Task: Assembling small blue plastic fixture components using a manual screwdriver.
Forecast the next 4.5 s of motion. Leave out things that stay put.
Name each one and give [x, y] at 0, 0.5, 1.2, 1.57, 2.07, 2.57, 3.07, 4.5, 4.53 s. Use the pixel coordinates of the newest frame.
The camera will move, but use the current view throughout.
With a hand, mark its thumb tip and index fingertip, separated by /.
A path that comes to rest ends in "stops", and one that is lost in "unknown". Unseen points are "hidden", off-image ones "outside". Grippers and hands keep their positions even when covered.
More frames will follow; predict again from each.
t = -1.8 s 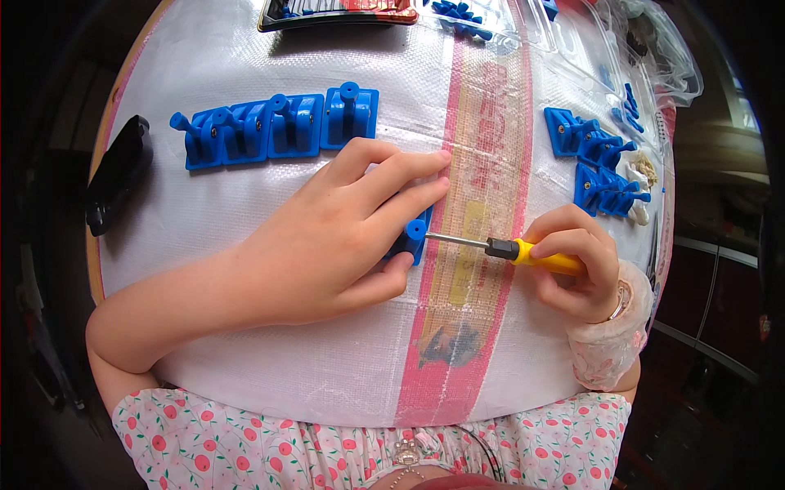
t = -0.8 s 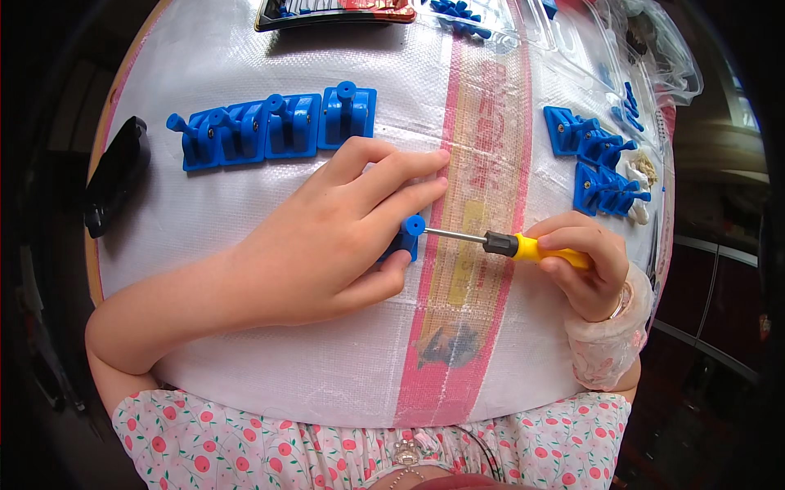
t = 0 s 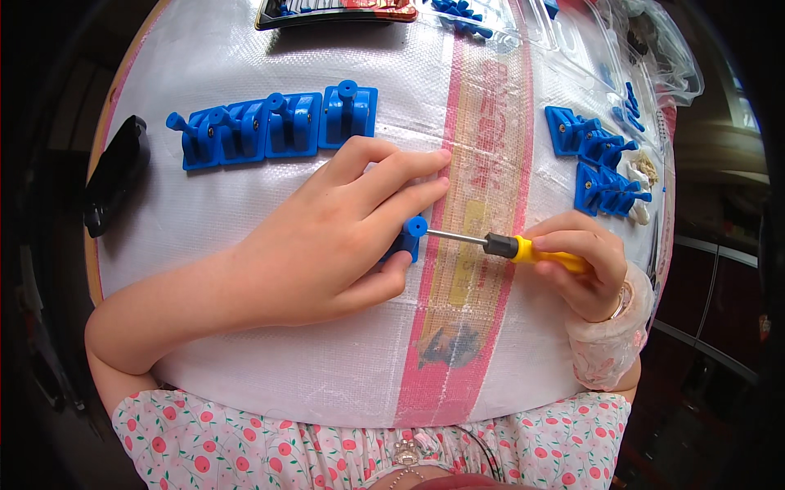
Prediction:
right hand: [526, 269]/[530, 245] [523, 263]/[530, 248] [524, 267]/[531, 248] [524, 266]/[530, 252] [525, 262]/[529, 250] [526, 264]/[528, 254] [526, 267]/[531, 255] [527, 270]/[550, 237] [526, 270]/[550, 237]

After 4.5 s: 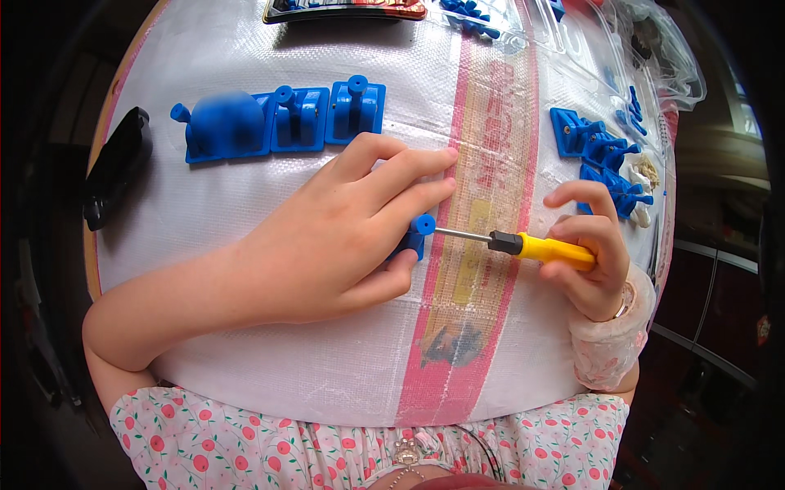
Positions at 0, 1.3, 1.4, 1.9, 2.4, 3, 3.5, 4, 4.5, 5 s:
right hand: [529, 271]/[554, 238] [532, 257]/[536, 228] [530, 260]/[531, 224] [523, 264]/[523, 227] [526, 265]/[524, 241] [530, 279]/[541, 242] [532, 274]/[550, 251] [525, 269]/[532, 250] [531, 264]/[540, 225] [527, 273]/[534, 236]

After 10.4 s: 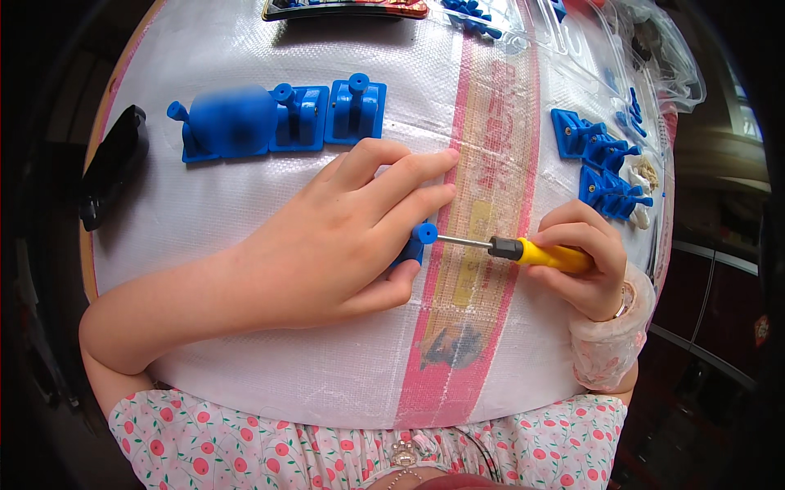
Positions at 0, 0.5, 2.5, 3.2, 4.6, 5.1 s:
right hand: [529, 273]/[535, 239] [525, 272]/[534, 235] [532, 273]/[539, 238] [532, 269]/[533, 239] [533, 270]/[552, 235] [533, 264]/[545, 235]

